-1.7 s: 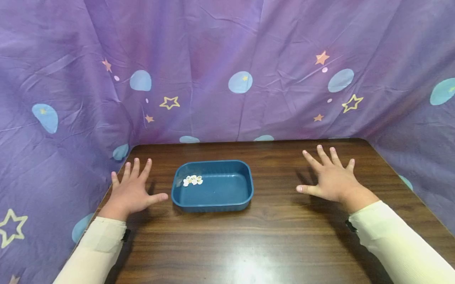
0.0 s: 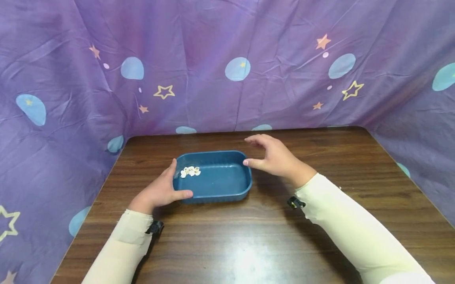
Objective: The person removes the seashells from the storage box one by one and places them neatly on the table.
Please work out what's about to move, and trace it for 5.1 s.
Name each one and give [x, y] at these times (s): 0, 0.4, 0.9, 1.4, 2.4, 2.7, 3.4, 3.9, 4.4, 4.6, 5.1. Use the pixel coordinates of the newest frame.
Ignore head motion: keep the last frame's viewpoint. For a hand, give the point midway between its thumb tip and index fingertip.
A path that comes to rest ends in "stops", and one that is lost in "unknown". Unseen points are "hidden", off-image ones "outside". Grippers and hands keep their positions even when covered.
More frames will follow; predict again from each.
right hand: [250, 151] [233, 151] [218, 152] [207, 157] [200, 163] [202, 170] [205, 175] [209, 177] stops

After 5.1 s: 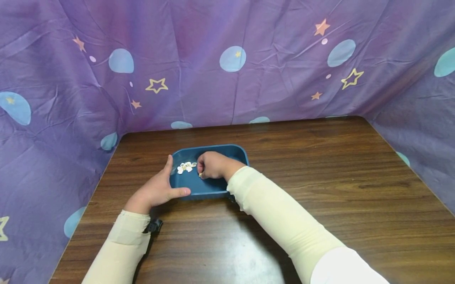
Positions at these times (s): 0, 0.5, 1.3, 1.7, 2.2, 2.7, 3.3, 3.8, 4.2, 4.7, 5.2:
small white seashell: [200, 174] [199, 173] [204, 160] [232, 148] [255, 149] [258, 158] stops
right hand: [209, 175] [207, 172] [213, 161] [240, 150] [262, 151] [266, 159] [265, 162] [264, 159] [245, 147] [220, 152] [209, 157]

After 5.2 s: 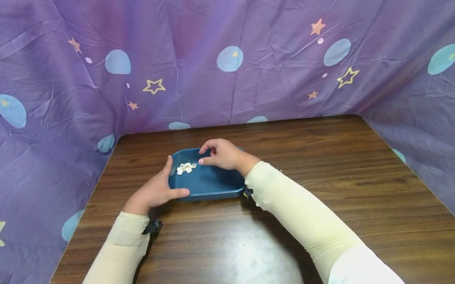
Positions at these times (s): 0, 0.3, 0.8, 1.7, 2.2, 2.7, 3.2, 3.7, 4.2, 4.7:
small white seashell: [193, 165] [193, 165] [193, 166] [193, 168] [200, 172] [201, 173] [196, 171] [197, 164] [225, 150] [254, 149]
right hand: [207, 157] [203, 159] [197, 162] [202, 170] [209, 172] [209, 173] [205, 172] [206, 165] [232, 151] [261, 150]

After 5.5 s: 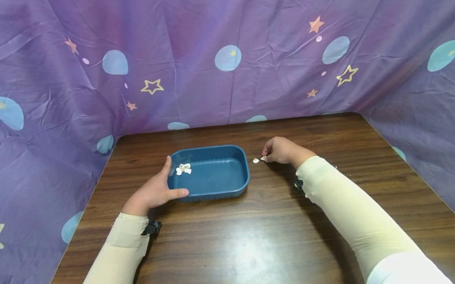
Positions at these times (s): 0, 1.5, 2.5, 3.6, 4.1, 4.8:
right hand: [271, 159] [205, 159] [195, 169] [197, 175] stops

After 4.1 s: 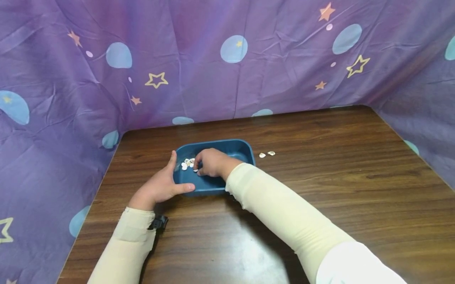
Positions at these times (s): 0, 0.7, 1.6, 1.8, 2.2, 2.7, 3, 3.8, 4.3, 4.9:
small white seashell: [196, 170] [195, 169] [219, 143] [237, 136] [264, 136] [278, 146] [279, 151] stops
right hand: [204, 172] [204, 170] [228, 145] [244, 139] [271, 138] [285, 148] [285, 153] [283, 153] [282, 151] [237, 142]

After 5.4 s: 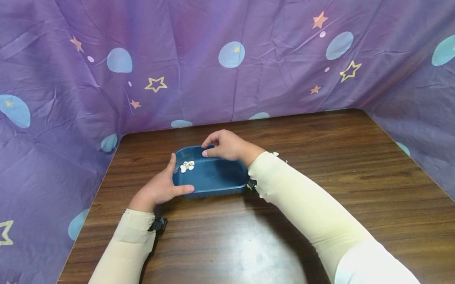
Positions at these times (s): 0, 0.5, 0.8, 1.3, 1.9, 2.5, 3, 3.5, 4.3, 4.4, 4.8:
small white seashell: [191, 167] [191, 167] [191, 168] [191, 168] [192, 169] [195, 172] [196, 173] [196, 171] [192, 164] [194, 163] [216, 147]
right hand: [211, 151] [202, 161] [198, 164] [195, 167] [199, 170] [203, 172] [205, 174] [205, 172] [202, 165] [204, 164] [225, 149]

